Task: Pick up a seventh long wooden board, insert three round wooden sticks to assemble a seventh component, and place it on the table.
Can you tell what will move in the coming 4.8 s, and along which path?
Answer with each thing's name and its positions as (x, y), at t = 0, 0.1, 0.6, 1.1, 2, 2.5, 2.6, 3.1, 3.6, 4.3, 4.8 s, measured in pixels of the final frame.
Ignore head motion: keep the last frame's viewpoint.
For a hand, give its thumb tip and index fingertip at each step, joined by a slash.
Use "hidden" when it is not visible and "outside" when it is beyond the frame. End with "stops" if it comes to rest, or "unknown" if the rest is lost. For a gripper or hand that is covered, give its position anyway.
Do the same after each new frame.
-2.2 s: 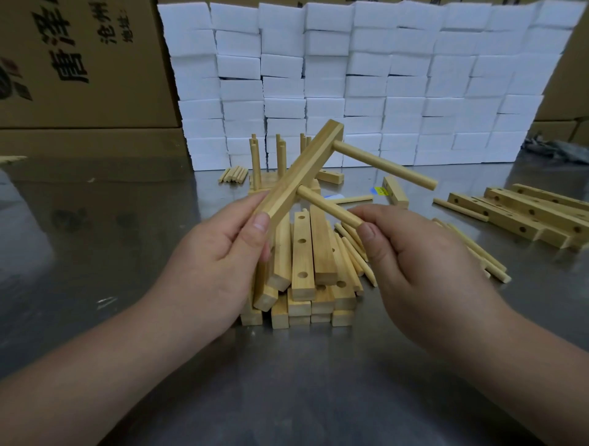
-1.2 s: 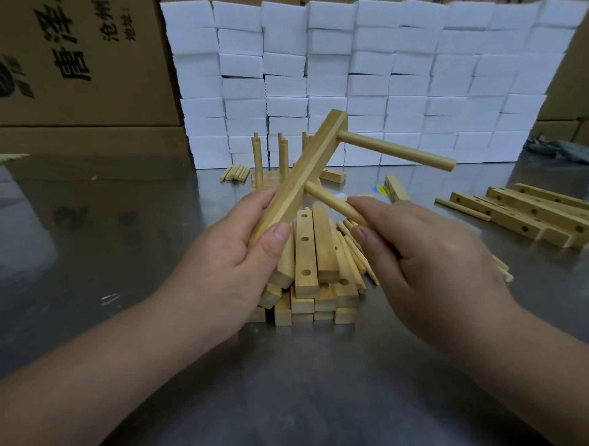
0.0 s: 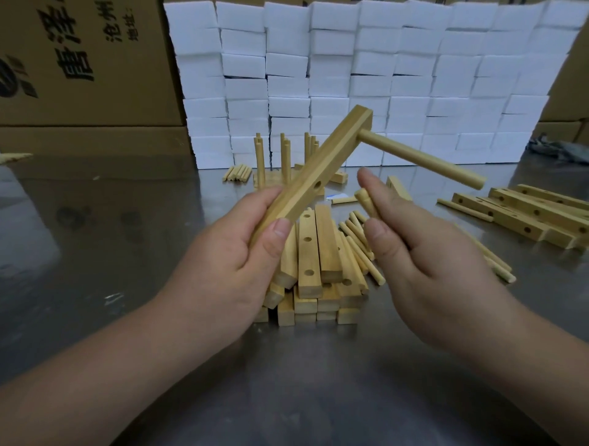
wooden board with holes: (315, 172) (318, 176) (320, 180) (335, 189) (319, 180) (264, 172) (263, 173) (254, 163) (278, 166) (280, 167) (283, 166)
round wooden stick: (421, 159) (430, 167) (428, 175) (436, 184) (418, 176) (340, 127) (339, 131) (308, 104) (346, 120) (348, 119) (356, 114)
round wooden stick: (371, 207) (356, 219) (353, 216) (372, 231) (363, 221) (320, 174) (320, 176) (308, 145) (336, 172) (339, 174) (345, 173)
round wooden stick: hidden hidden hidden hidden hidden hidden hidden (331, 218) (324, 230) (325, 238) (328, 240)
left hand: (289, 223)/(315, 187) (293, 225)/(323, 193) (301, 233)/(323, 179) (315, 250)/(350, 195) (298, 228)/(324, 189) (247, 192)/(272, 199) (242, 195)/(271, 197) (244, 199)/(280, 197) (262, 207)/(281, 185) (267, 208)/(288, 183) (277, 209)/(305, 205)
right hand: (363, 228)/(344, 166) (356, 234)/(328, 179) (354, 224)/(338, 192) (341, 231)/(344, 215) (385, 191)/(349, 204) (362, 266)/(373, 270) (369, 262)/(381, 275) (359, 232)/(353, 245) (359, 240)/(346, 234) (344, 244)/(319, 229) (338, 252)/(320, 233)

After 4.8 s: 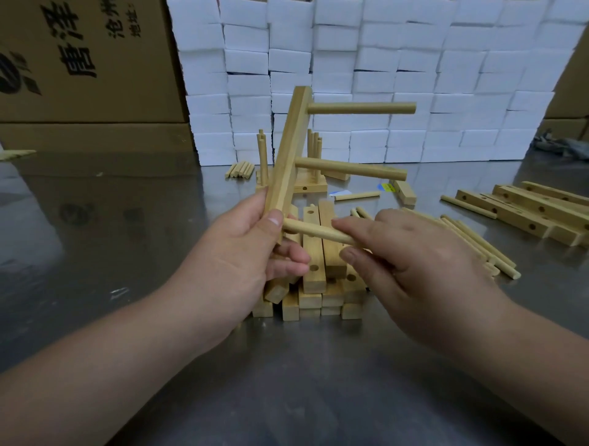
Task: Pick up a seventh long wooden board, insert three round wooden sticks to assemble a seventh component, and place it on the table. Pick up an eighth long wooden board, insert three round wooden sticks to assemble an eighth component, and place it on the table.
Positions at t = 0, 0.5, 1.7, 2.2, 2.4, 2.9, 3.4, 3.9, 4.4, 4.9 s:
wooden board with holes: (288, 161) (291, 159) (320, 206) (323, 200) (324, 206) hidden (213, 199) (274, 194) (289, 184) (287, 183)
round wooden stick: (362, 109) (377, 119) (408, 108) (414, 124) (404, 127) (320, 95) (251, 152) (306, 164) (322, 159) (326, 157)
round wooden stick: (351, 168) (354, 180) (304, 123) (317, 128) (311, 139) (248, 120) (212, 168) (272, 169) (291, 162) (292, 160)
round wooden stick: (333, 235) (326, 239) (216, 130) (242, 125) (239, 141) (184, 130) (170, 180) (242, 171) (263, 161) (264, 161)
left hand: (282, 204)/(310, 200) (278, 207)/(303, 185) (243, 176)/(263, 208) (260, 200)/(266, 180) (265, 213)/(265, 182) (233, 203)/(232, 181) (194, 217)/(187, 211) (243, 201)/(239, 195) (267, 189)/(260, 187) (236, 178)/(238, 192)
right hand: (343, 246)/(325, 228) (338, 249)/(324, 239) (382, 218)/(358, 199) (373, 210)/(372, 223) (373, 210)/(369, 222) (379, 208)/(374, 180) (374, 214)/(366, 204) (367, 223)/(353, 215) (364, 237)/(342, 221) (392, 227)/(382, 228)

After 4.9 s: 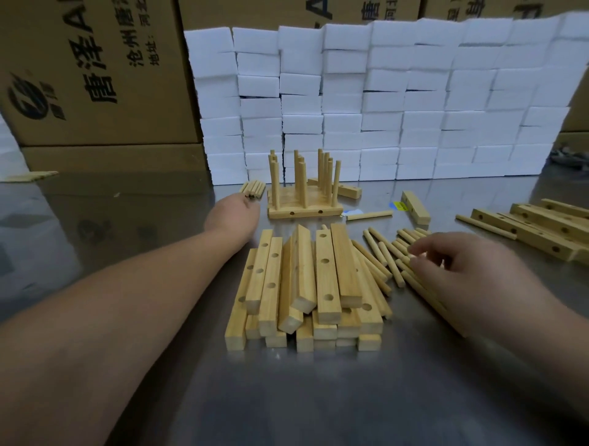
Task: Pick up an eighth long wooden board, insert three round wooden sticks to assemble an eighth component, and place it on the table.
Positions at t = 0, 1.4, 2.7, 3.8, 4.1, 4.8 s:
wooden board with holes: (260, 268) (245, 228) (318, 242) (325, 245) (325, 242) (319, 217)
round wooden stick: hidden (402, 229) (384, 233) (387, 238) (387, 234) (415, 221)
left hand: (248, 200)/(250, 214) (237, 213)/(242, 190) (323, 243)/(352, 204) (328, 247)/(363, 213) (331, 247)/(361, 207) (308, 229)/(326, 266)
right hand: (408, 253)/(397, 254) (409, 243)/(382, 212) (391, 244)/(369, 228) (381, 239)/(375, 216) (391, 231)/(381, 241) (474, 179)/(417, 194)

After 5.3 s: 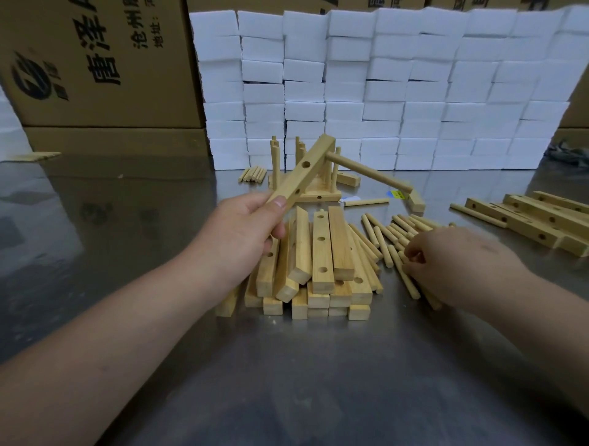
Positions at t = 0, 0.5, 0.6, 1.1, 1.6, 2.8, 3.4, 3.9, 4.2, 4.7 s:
wooden board with holes: (294, 184) (297, 187) (298, 186) (296, 185) (309, 194) (320, 198) (324, 198) (326, 195) (330, 187) (317, 177)
round wooden stick: (368, 172) (372, 179) (372, 179) (370, 174) (392, 184) (410, 190) (417, 194) (423, 190) (420, 173) (402, 154)
round wooden stick: hidden hidden hidden hidden (362, 223) (362, 231) (360, 227) (360, 223) (368, 211) (367, 205)
left hand: (279, 190)/(281, 231) (284, 195)/(285, 235) (285, 195)/(288, 234) (282, 193)/(288, 232) (292, 204)/(315, 175) (307, 209)/(333, 179) (309, 211)/(338, 179) (312, 209)/(338, 172) (304, 201)/(314, 160) (303, 193)/(318, 225)
right hand: (412, 264)/(408, 267) (392, 269)/(414, 288) (394, 269)/(416, 287) (397, 233)/(402, 244) (368, 238)/(358, 233) (356, 241)/(342, 222) (362, 234)/(358, 236) (366, 230)/(360, 243) (371, 218)/(362, 226) (409, 198)/(382, 195)

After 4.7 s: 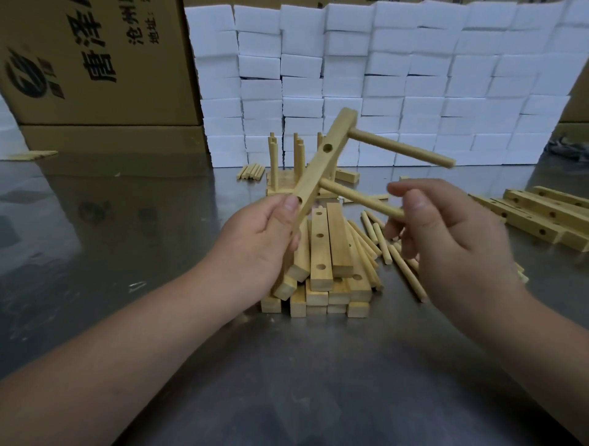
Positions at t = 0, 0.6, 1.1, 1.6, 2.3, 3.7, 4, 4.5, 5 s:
wooden board with holes: (315, 173) (288, 172) (286, 172) (296, 171) (312, 171) (320, 199) (331, 208) (358, 205) (357, 213)
round wooden stick: (401, 148) (360, 133) (357, 132) (370, 121) (392, 128) (386, 112) (419, 112) (423, 119) (419, 132)
round wooden stick: (365, 200) (342, 182) (341, 181) (355, 174) (373, 184) (325, 131) (331, 130) (348, 139) (344, 150)
round wooden stick: hidden hidden (376, 211) (329, 243) (335, 244) (257, 155) (247, 146) (281, 152) (280, 164)
left hand: (300, 188)/(316, 221) (268, 181)/(296, 212) (266, 180)/(294, 211) (272, 179)/(301, 199) (290, 182)/(311, 213) (282, 196)/(328, 218) (285, 198)/(342, 230) (281, 181)/(302, 183) (289, 191)/(303, 194)
right hand: (409, 193)/(381, 190) (393, 269)/(405, 268) (396, 211)/(360, 199) (332, 255)/(309, 235) (339, 245)/(318, 240) (414, 186)/(393, 180) (386, 210)/(385, 165) (422, 184)/(404, 197) (408, 201)/(395, 209)

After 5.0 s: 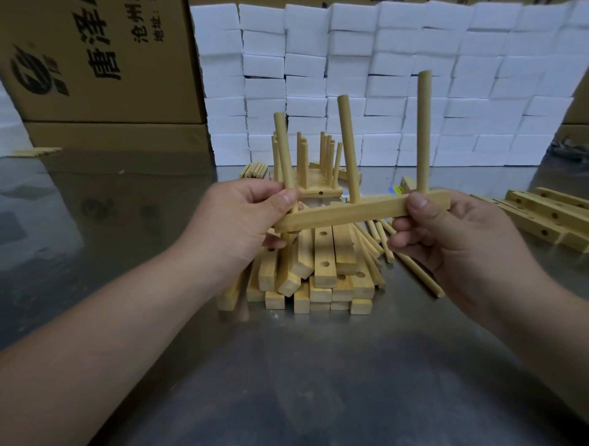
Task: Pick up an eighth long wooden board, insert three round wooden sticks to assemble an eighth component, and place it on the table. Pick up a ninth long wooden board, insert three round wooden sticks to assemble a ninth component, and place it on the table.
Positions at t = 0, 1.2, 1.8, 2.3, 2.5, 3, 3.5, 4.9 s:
wooden board with holes: (361, 211) (290, 163) (298, 197) (305, 197) stops
round wooden stick: (423, 131) (329, 92) (330, 168) (336, 167) stops
round wooden stick: (349, 149) (276, 114) (300, 168) (305, 167) stops
round wooden stick: (286, 162) (227, 132) (268, 169) (275, 170) stops
wooden board with holes: (233, 292) (233, 292) (233, 292) (233, 292) (233, 292) (233, 292) (243, 267) (251, 216)
left hand: (294, 189)/(307, 192) (244, 178)/(241, 163) (265, 197)/(260, 188) (274, 197)/(268, 198) (277, 195)/(272, 195) (245, 193)/(249, 202) (258, 242)/(250, 254) (253, 202)/(261, 184)
right hand: (412, 199)/(399, 208) (412, 197)/(407, 185) (402, 210)/(392, 200) (396, 217)/(384, 210) (394, 219)/(381, 218) (401, 236)/(385, 227) (412, 247)/(398, 230) (398, 280)/(413, 273)

